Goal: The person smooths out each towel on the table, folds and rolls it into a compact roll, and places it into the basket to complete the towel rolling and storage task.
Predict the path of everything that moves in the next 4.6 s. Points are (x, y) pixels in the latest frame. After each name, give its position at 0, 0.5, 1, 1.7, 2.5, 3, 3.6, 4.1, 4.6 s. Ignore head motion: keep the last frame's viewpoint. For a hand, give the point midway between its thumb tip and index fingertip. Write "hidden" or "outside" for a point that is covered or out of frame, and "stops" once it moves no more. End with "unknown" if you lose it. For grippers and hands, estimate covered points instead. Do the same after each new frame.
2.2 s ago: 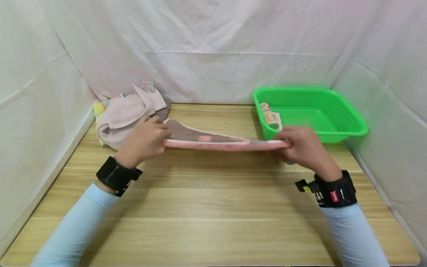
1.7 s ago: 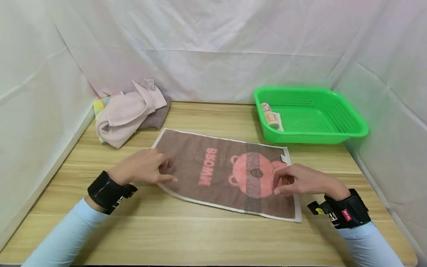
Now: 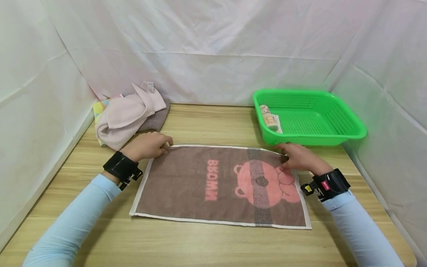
pink and brown bear-print towel: (222, 184) (222, 178) (223, 154) (222, 158) (222, 158) (222, 158) (257, 162) (258, 161) (224, 164)
left hand: (166, 149) (158, 140) (153, 138) (158, 167) (161, 161) (162, 161) (192, 162) (207, 166) (207, 165)
right hand: (278, 161) (288, 149) (297, 144) (286, 171) (285, 153) (291, 155) (328, 146) (282, 121) (218, 136)

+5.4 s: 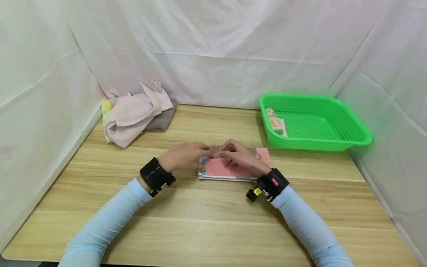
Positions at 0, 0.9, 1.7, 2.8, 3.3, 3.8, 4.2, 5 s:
pink and brown bear-print towel: (232, 166) (228, 159) (223, 137) (223, 140) (224, 139) (224, 143) stops
left hand: (209, 163) (203, 156) (212, 163) (210, 153) (210, 158) (212, 157) stops
right hand: (222, 151) (249, 168) (217, 160) (230, 156) (231, 159) (235, 160) (233, 160) (230, 161)

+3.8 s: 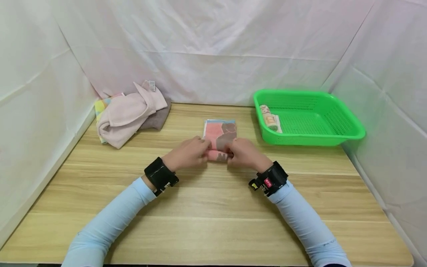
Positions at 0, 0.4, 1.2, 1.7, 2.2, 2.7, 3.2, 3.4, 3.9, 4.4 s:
pink and brown bear-print towel: (219, 141) (217, 144) (217, 142) (215, 147) (217, 147) (216, 151) (214, 151) (215, 153) stops
right hand: (230, 158) (228, 157) (225, 159) (224, 157) (218, 156) (221, 154) (220, 157) (223, 158) (219, 156) (220, 155)

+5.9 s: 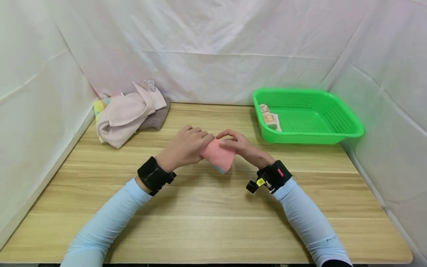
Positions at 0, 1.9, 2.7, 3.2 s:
pink and brown bear-print towel: (218, 154) hidden (277, 114) (279, 115)
left hand: (208, 147) (214, 138) stops

